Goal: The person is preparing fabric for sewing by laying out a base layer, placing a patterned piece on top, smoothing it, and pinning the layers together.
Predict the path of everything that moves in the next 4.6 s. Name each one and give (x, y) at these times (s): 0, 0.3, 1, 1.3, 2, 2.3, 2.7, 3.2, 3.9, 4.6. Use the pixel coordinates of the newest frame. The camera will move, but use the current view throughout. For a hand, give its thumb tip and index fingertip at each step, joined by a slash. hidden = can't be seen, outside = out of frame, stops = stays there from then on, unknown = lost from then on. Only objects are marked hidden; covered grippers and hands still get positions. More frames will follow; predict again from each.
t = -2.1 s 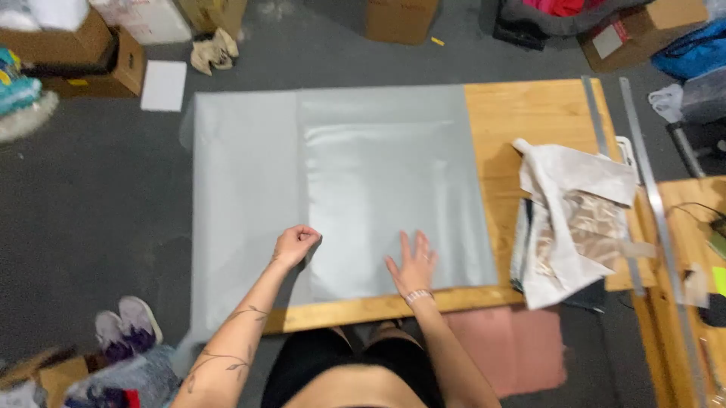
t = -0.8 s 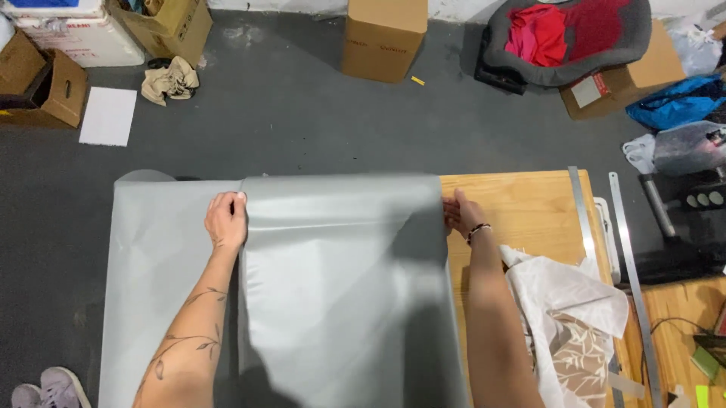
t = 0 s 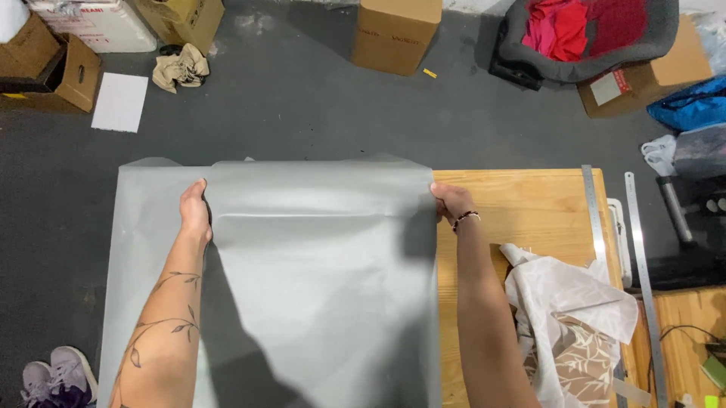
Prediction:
gray fabric sheet: (284, 289) (283, 288) (287, 295) (279, 307) (258, 337) (254, 359) (264, 368) (274, 396) outside outside
left hand: (206, 178)/(199, 180) (216, 182)/(208, 182) (221, 187)/(223, 174) (227, 246)/(217, 232) (207, 388)/(208, 371) (208, 399)/(210, 380) (208, 402)/(210, 393) outside outside outside
right hand: (431, 188)/(433, 188) (433, 184)/(435, 187) (428, 173)/(450, 160) (419, 264)/(426, 242) (400, 385)/(421, 367) (403, 396)/(428, 375) outside/(428, 382) outside/(427, 386) outside/(431, 395) (439, 407)/(446, 398)

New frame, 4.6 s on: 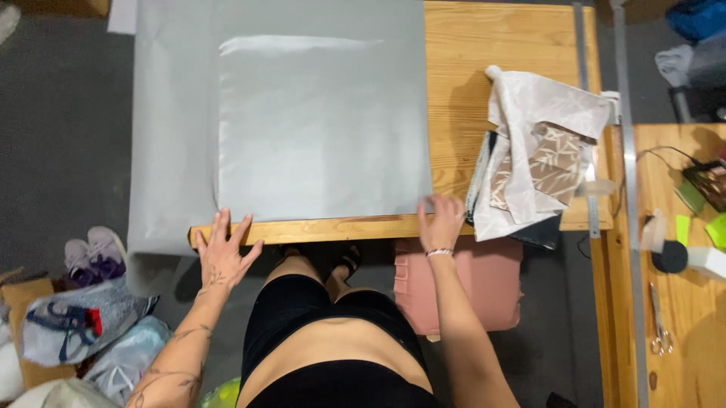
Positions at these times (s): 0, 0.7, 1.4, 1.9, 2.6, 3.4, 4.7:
leaf-patterned fabric piece: (540, 150) (489, 127) (310, 125) (263, 118) (348, 132) (324, 116) (325, 114)
left hand: (263, 242)/(250, 216) (256, 221)/(250, 219) (275, 197)/(250, 178) (273, 205)/(249, 191) (262, 210)/(250, 185) (240, 193)/(233, 203) (229, 188)/(226, 198)
right hand: (420, 204)/(426, 197) (379, 138)/(369, 128) (358, 165)/(395, 150) (283, 124)/(279, 109) (402, 151)/(417, 120) (286, 162)/(306, 129) (421, 165)/(428, 166)

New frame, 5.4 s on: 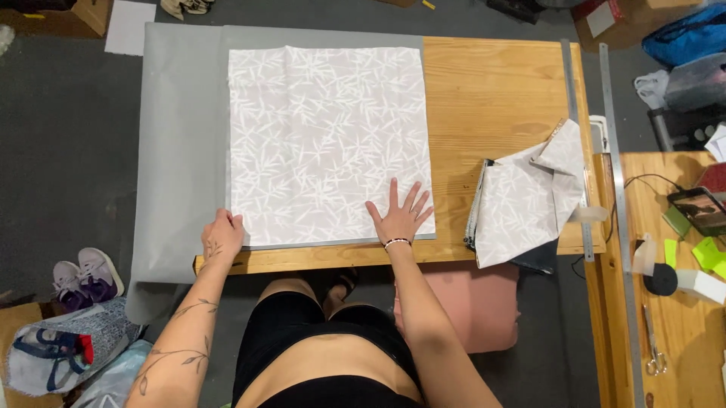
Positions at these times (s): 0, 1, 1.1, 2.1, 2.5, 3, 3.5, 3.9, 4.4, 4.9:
left hand: (237, 216)/(232, 224) (238, 218)/(233, 226) (238, 217)/(234, 225) (237, 218)/(231, 226) (236, 218)/(231, 225) (237, 219)/(232, 226) (236, 218)/(232, 226) (236, 220)/(231, 227) (344, 196)/(345, 181) (416, 109)/(414, 76)
right hand: (366, 203)/(394, 182) (382, 207)/(416, 190) (409, 206)/(425, 193) (424, 217)/(438, 211) (425, 218)/(439, 211) (428, 218)/(426, 206) (398, 213)/(427, 203) (361, 224)/(417, 199) (354, 222)/(415, 196) (356, 220)/(421, 195)

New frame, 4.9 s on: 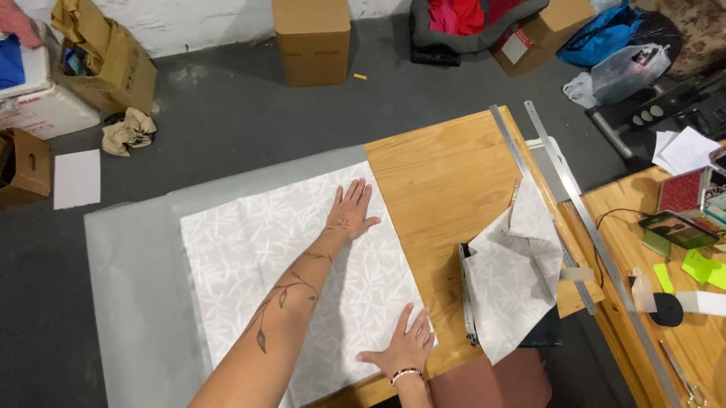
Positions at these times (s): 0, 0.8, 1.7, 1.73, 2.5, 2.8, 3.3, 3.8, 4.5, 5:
leaf-patterned fabric piece: (306, 283) (306, 283) (306, 283) (306, 283) (306, 283) (306, 283) (306, 283) (306, 283) (306, 277) (328, 260)
left hand: (380, 218)/(369, 185) (383, 222)/(373, 178) (263, 306)/(243, 275) (263, 307)/(243, 275) (265, 314)/(246, 278) (264, 319)/(242, 279) (255, 323)/(237, 288) (274, 378)/(250, 355) (302, 373)/(292, 343) (351, 349)/(348, 314)
right hand: (355, 356)/(412, 305) (353, 354)/(412, 306) (354, 355)/(413, 305) (353, 356)/(412, 305) (350, 361)/(407, 311) (346, 363)/(405, 313) (346, 365)/(404, 315) (350, 357)/(399, 314) (365, 350)/(395, 313) (371, 349)/(392, 320)

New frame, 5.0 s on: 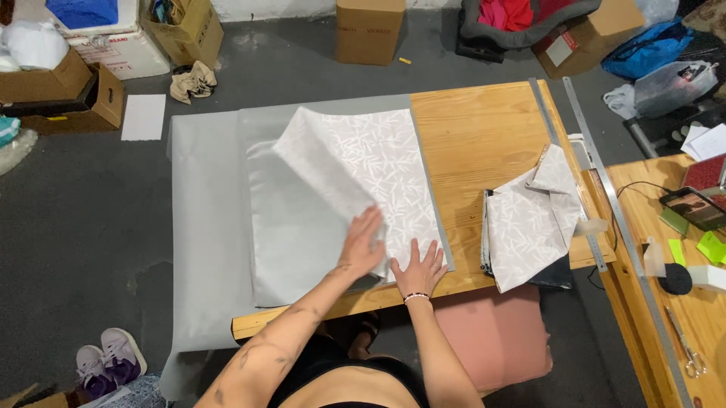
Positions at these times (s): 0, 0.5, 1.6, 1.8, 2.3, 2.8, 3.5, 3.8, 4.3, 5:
leaf-patterned fabric piece: (369, 176) (390, 185) (387, 194) (387, 195) (379, 197) (381, 198) (379, 197) (382, 194) (387, 193) (494, 180)
left hand: (380, 244)/(382, 214) (425, 261)/(414, 227) (386, 226)/(366, 208) (385, 220)/(368, 210) (356, 221)/(345, 217) (364, 224)/(349, 217) (351, 258)/(341, 246) (322, 269)/(311, 241) (309, 279)/(307, 257) (307, 282)/(308, 261)
right hand: (393, 262)/(415, 242) (400, 274)/(419, 245) (425, 254)/(432, 252) (422, 254)/(431, 251) (425, 254)/(432, 253) (426, 252)/(433, 252) (393, 251)/(415, 238) (403, 249)/(418, 239) (408, 245)/(423, 240) (550, 220)/(576, 213)

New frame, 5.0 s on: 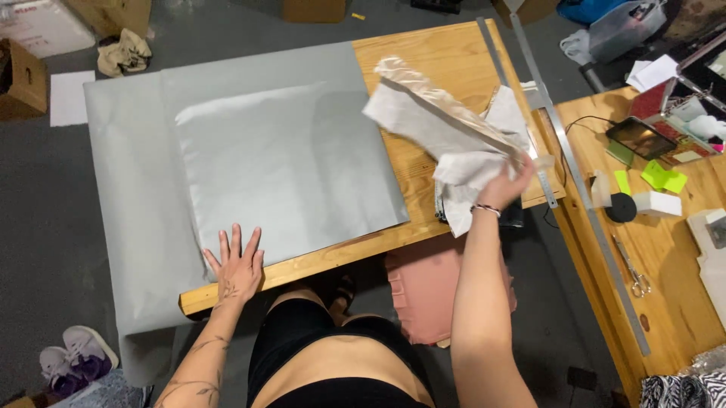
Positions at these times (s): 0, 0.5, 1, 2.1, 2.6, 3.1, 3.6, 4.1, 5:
gray fabric sheet: (244, 170) (244, 170) (244, 170) (243, 148) (237, 131) (239, 138) (241, 141) (242, 141) (249, 154)
leaf-patterned fabric piece: (448, 130) (496, 161) stops
left hand: (260, 251)/(259, 230) (261, 250)/(243, 228) (231, 216)/(223, 209) (205, 80)/(185, 64) (211, 94)/(193, 68) (207, 91)/(188, 66) (213, 97)/(191, 70) (209, 100)/(193, 72) (229, 202)/(210, 170)
right hand: (500, 161)/(523, 151) (434, 190)/(453, 170) (347, 169)/(348, 168) (344, 61)/(358, 64) (345, 42)/(348, 47) (354, 49)/(355, 57) (316, 64)/(327, 46) (323, 64)/(341, 44) (352, 176)/(369, 153)

